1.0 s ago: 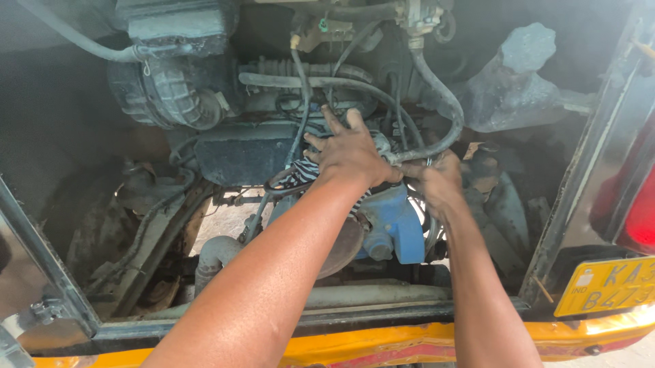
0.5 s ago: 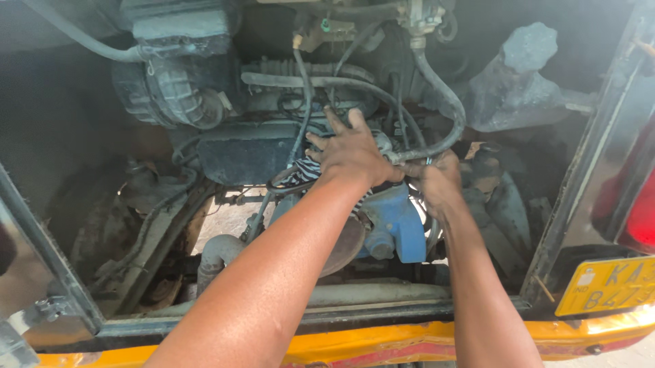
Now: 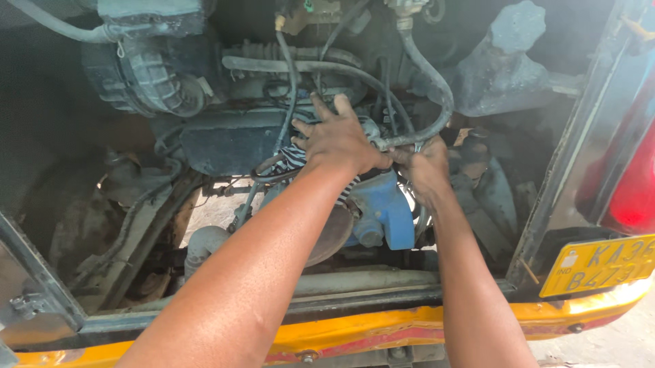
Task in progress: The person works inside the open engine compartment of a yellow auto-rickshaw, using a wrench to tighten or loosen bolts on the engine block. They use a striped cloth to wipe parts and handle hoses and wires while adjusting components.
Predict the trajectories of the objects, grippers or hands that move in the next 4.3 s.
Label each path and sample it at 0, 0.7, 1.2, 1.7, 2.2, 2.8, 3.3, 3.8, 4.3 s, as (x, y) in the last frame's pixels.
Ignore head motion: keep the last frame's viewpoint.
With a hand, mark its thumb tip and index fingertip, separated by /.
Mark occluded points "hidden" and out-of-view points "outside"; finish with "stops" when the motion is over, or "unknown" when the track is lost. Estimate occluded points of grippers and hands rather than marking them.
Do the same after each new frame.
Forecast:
left hand: (391, 166)/(337, 98) (391, 166)/(337, 94) (391, 165)/(337, 96) (392, 164)/(334, 101) (391, 167)/(338, 102) (388, 171)/(341, 102) (382, 168)/(364, 152) (381, 170)/(363, 158) (385, 171)/(363, 159)
right hand: (389, 152)/(395, 132) (391, 154)/(406, 126) (394, 151)/(403, 128) (393, 151)/(398, 133) (393, 159)/(388, 153) (394, 155)/(389, 149) (393, 157)/(389, 159) (401, 160)/(395, 158) (396, 153)/(390, 153)

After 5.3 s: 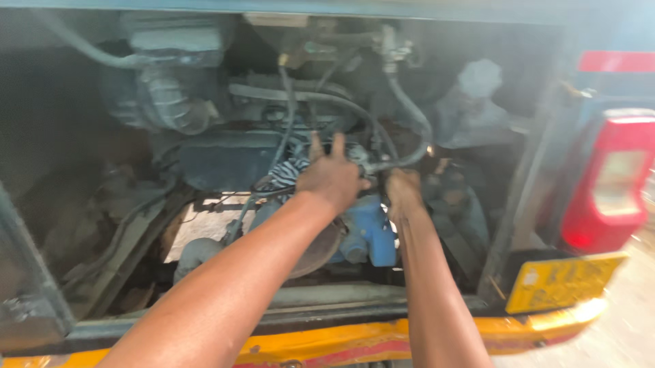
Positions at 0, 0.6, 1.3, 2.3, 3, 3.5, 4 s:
black-and-white striped cloth: (290, 173) (291, 175) (293, 174) (298, 190) (305, 185) (296, 156) (310, 202)
silver metal valve cover: (355, 155) (355, 155) (355, 155) (341, 163) (344, 159) (346, 127) (385, 174)
left hand: (370, 188)/(350, 177) (370, 188)/(347, 177) (371, 185)/(351, 175) (340, 147)/(310, 140) (334, 145)/(332, 129) (334, 84)/(322, 88) (380, 111)/(366, 106)
right hand: (390, 171)/(386, 173) (389, 181)/(380, 180) (386, 178)/(381, 178) (383, 162)/(379, 159) (368, 201)/(382, 179) (393, 172)/(394, 153) (448, 201)/(435, 180)

